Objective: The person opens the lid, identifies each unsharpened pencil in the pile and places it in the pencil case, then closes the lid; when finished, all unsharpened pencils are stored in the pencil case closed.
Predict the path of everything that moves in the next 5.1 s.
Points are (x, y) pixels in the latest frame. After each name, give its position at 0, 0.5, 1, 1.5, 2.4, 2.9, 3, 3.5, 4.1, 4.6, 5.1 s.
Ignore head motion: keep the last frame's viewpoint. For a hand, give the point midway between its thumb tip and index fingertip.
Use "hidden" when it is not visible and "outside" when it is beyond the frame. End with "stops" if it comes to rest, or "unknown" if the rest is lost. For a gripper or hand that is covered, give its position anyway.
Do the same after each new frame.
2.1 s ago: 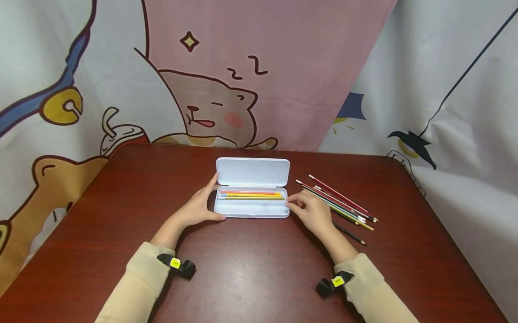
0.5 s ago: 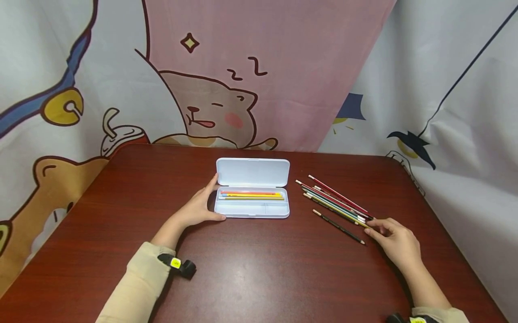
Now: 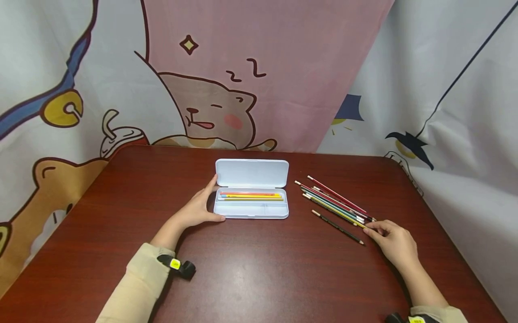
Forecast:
yellow unsharpened pencil: (338, 212) (340, 209) (321, 207) (290, 202) (254, 198) stops
right hand: (372, 229) (375, 226) (356, 220) (326, 211) (289, 200) (284, 198) (284, 199) (284, 200) (298, 206) (322, 214) (347, 217)

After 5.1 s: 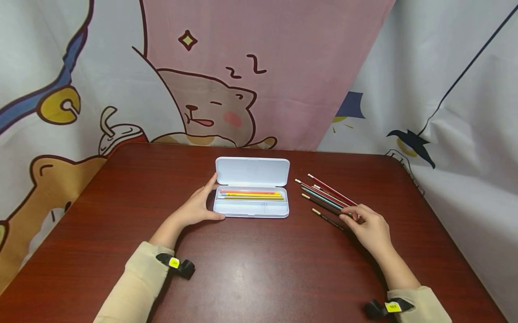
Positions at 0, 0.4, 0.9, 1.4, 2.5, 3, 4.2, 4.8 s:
dark gray unsharpened pencil: (333, 202) (333, 202) (333, 202) (333, 202) (338, 192) (324, 194) (259, 197) (251, 198)
right hand: (348, 216) (362, 216) (370, 215) (374, 216) (378, 212) (366, 208) (298, 199) (290, 200)

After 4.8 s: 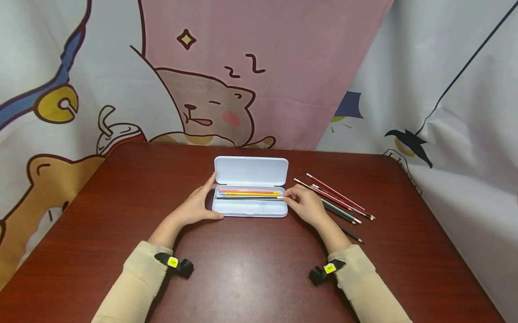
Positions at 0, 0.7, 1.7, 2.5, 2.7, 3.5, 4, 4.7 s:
red unsharpened pencil: (336, 192) (336, 192) (336, 192) (335, 191) (336, 192) (331, 184) (316, 180) (286, 190)
right hand: (289, 199) (293, 197) (345, 190) (354, 198) (353, 198) (351, 190) (339, 186) (307, 193)

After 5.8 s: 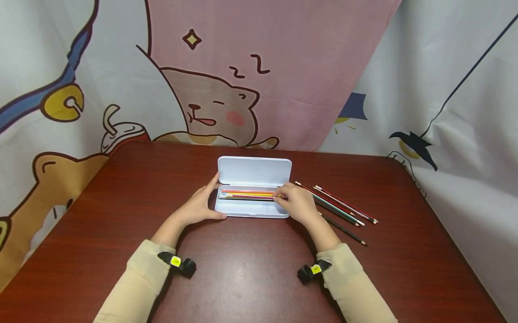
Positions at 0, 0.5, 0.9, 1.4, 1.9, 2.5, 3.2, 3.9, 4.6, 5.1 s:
white hinged pencil case: (254, 187) (254, 187) (254, 187) (254, 187) (254, 187) (254, 187) (253, 190) (254, 197) stops
right hand: (280, 199) (274, 198) (273, 198) (277, 185) (283, 160) (280, 163) (281, 172) (283, 194) (283, 223) (283, 225)

